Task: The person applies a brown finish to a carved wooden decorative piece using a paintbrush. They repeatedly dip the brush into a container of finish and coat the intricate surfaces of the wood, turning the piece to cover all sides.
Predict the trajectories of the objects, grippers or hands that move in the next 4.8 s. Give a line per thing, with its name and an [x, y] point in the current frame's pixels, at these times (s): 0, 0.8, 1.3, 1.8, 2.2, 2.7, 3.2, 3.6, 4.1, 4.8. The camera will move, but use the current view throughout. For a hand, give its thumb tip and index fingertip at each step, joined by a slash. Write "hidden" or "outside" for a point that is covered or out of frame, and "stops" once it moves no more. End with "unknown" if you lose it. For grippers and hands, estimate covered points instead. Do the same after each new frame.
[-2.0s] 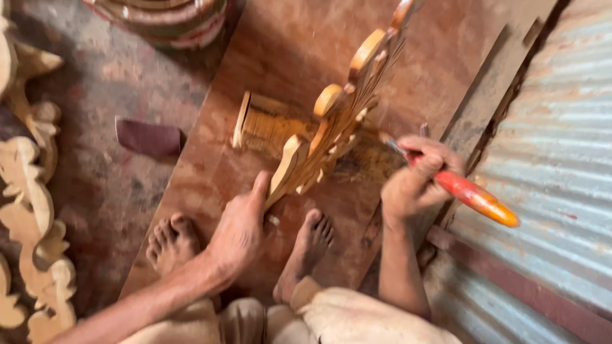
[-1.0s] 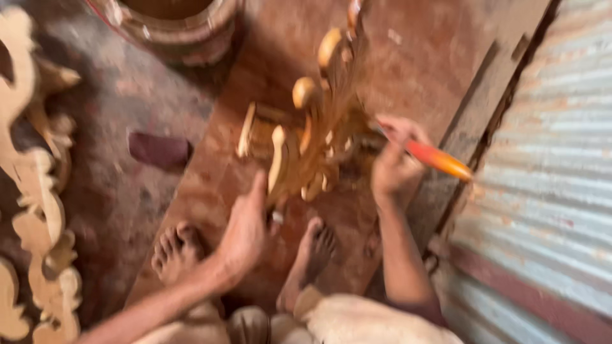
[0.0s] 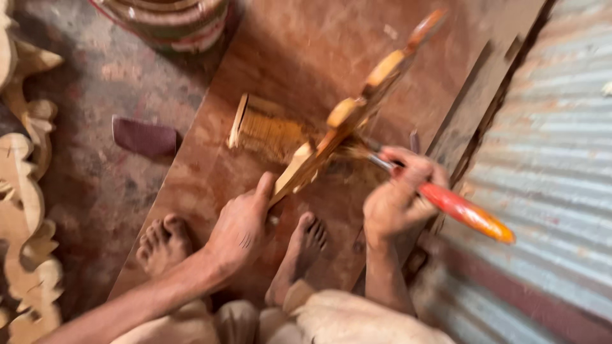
carved wooden leaf ornament: [344, 129] [340, 124] [338, 123] [339, 136] [314, 137] [306, 131] [308, 131] [308, 126] [312, 137] [313, 138]
paintbrush with red-orange handle: [421, 187] [406, 170] [430, 181] [539, 255] [480, 190] [317, 160] [317, 149] [348, 145] [351, 132] [375, 130]
left hand: [271, 215]/[271, 188] [278, 210]/[271, 186] [273, 211]/[268, 187] [244, 201]/[270, 169] [266, 210]/[243, 173] [278, 202]/[275, 214] [283, 199]/[281, 209] [284, 202]/[279, 212] [284, 205]/[278, 211] [285, 210]/[277, 200]
right hand: [418, 162]/[400, 155] [395, 145]/[384, 143] [434, 169]/[421, 158] [583, 262]/[548, 247] [514, 193]/[480, 190] [305, 146]/[310, 142] [305, 142]/[309, 134] [331, 149]/[338, 135] [350, 128]/[353, 125] [375, 129]/[376, 126]

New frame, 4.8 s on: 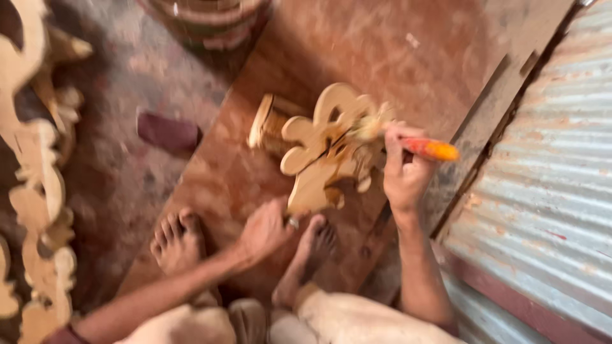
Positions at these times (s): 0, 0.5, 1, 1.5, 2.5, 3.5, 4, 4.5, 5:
carved wooden leaf ornament: [332, 145] [350, 148] [340, 151] [334, 145] [323, 117] [301, 124] [309, 100] [303, 80] [311, 92]
paintbrush with red-orange handle: [402, 142] [435, 176] [420, 179] [397, 183] outside [288, 15] outside [441, 143] [425, 135]
left hand: [300, 216]/[292, 205] [275, 218]/[276, 194] [287, 213]/[283, 198] [287, 207]/[280, 196] [279, 179]/[266, 175] [280, 175]/[269, 161] [277, 165]/[260, 153] [264, 161]/[252, 155] [264, 165]/[249, 143]
right hand: [402, 142]/[402, 139] [427, 164]/[424, 157] [413, 160]/[413, 159] [388, 161]/[390, 153] outside [297, 28]/[280, 22] outside [456, 145]/[453, 144] [406, 122]/[419, 120]

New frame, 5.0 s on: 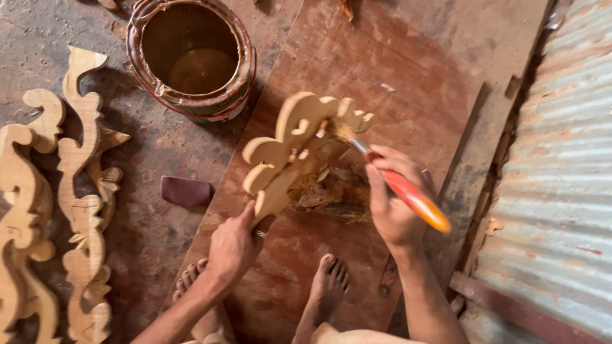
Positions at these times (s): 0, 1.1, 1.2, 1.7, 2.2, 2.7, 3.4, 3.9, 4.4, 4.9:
carved wooden leaf ornament: [300, 153] [302, 148] [298, 154] [300, 156] [308, 177] [298, 162] [307, 157] [319, 163] [334, 176] [335, 176]
paintbrush with red-orange handle: [387, 175] [393, 177] [373, 182] [372, 194] [500, 239] [361, 200] [430, 210] [397, 205] [397, 197] [387, 225]
left hand: [267, 219]/[254, 203] [268, 220]/[257, 207] [268, 220]/[257, 201] [268, 220]/[257, 201] [230, 214]/[247, 175] [255, 201]/[239, 205] [264, 231]/[249, 213] [270, 248]/[258, 225] [274, 255]/[267, 235] [277, 257]/[269, 239]
right hand: [370, 167]/[378, 163] [367, 171]/[370, 168] [361, 175]/[366, 172] [357, 181]/[366, 176] [488, 234]/[500, 234] [355, 197]/[357, 192] [404, 201]/[410, 199] [372, 199]/[378, 198] [387, 194]/[391, 193] [377, 215]/[379, 212]

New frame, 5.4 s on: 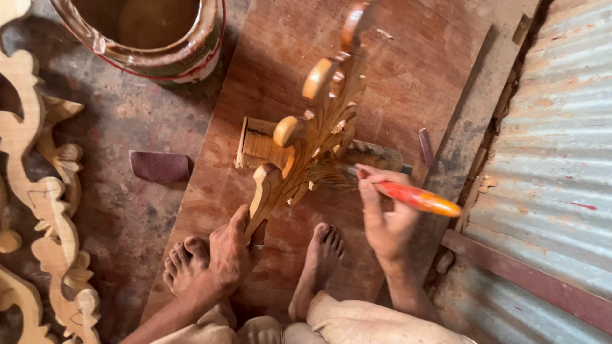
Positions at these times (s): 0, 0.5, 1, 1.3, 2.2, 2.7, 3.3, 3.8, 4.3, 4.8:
carved wooden leaf ornament: [314, 132] [305, 122] [285, 119] [282, 123] [282, 138] [339, 68] [363, 64] [376, 68] [355, 57] [351, 59]
paintbrush with red-orange handle: [387, 188] [383, 182] [417, 177] [426, 183] [401, 181] [478, 171] [486, 181] [444, 155] [362, 164] [390, 147]
left hand: [261, 218]/[244, 201] [257, 217]/[240, 198] [250, 208]/[235, 191] [246, 194]/[238, 186] [301, 172]/[313, 144] [308, 83]/[318, 34] [345, 53]/[335, 24] [371, 59]/[366, 27] [338, 41]/[339, 9] [314, 68]/[332, 9]
right hand: [370, 182]/[378, 177] [363, 182]/[368, 178] [396, 171]/[403, 167] [403, 177]/[413, 173] [392, 171]/[395, 170] [457, 162]/[472, 164] [459, 160]/[487, 159] [418, 130]/[432, 125] [357, 151]/[364, 151] [373, 143]/[382, 139]

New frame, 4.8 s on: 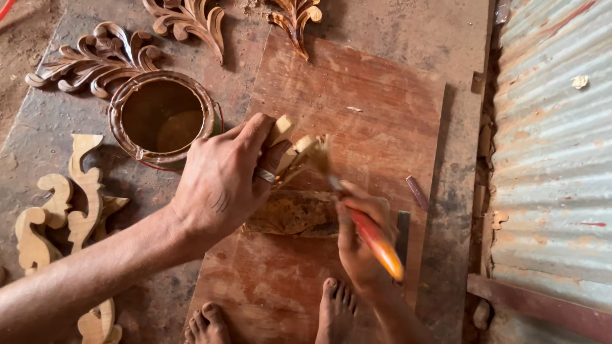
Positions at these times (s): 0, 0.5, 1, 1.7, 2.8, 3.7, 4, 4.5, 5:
carved wooden leaf ornament: [289, 158] [278, 159] [269, 165] [270, 167] [260, 166] [255, 171] [271, 171] [284, 203] [281, 206]
paintbrush with red-orange handle: [356, 210] [374, 175] [375, 163] [355, 203] [409, 163] [361, 169] [426, 185] [420, 200] [351, 232]
left hand: [265, 168]/[266, 134] [246, 151]/[239, 127] [226, 143]/[225, 127] [243, 155]/[231, 130] [234, 154]/[228, 137] [193, 155]/[201, 132] [215, 221]/[213, 207] [247, 296]/[262, 279] [266, 276]/[269, 279]
right hand: [341, 209]/[347, 205] [375, 173]/[379, 173] [371, 161]/[373, 156] [345, 201]/[337, 197] [399, 157]/[403, 155] [357, 166]/[355, 168] [422, 175]/[424, 175] [412, 197]/[413, 196] [343, 230]/[347, 224]

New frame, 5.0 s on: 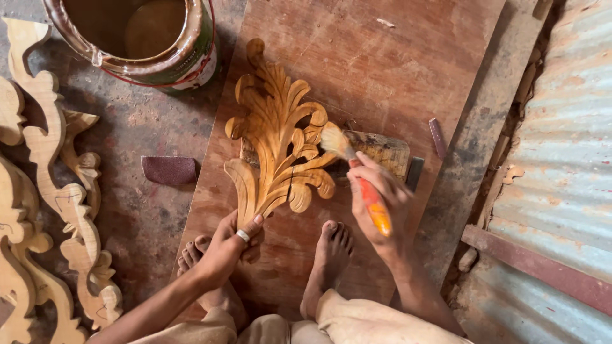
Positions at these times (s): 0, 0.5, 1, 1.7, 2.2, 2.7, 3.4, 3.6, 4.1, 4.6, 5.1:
carved wooden leaf ornament: [277, 141] [270, 136] [268, 131] [268, 124] [310, 111] [294, 98] [276, 111] [276, 106] [270, 115] [255, 174] [263, 174]
paintbrush with red-orange handle: [361, 180] [351, 168] [373, 147] [368, 149] [475, 218] [327, 228] [325, 194] [359, 165] [486, 171] [465, 184] [445, 184]
left hand: [259, 218]/[261, 221] [266, 218]/[272, 205] [244, 196]/[253, 205] [248, 194]/[251, 192] [249, 198]/[241, 183] [246, 204]/[230, 190] [240, 206]/[230, 168] [240, 207]/[229, 178] [229, 213]/[213, 196] [233, 221]/[229, 205] [231, 209]/[227, 199]
right hand: [352, 176]/[357, 171] [339, 159]/[339, 157] [368, 149]/[369, 146] [349, 151]/[350, 148] [454, 213]/[470, 204] [333, 166]/[329, 163] [318, 159]/[316, 160] [339, 153]/[340, 146] [469, 159]/[489, 157] [449, 173]/[463, 171] [425, 176]/[439, 175]

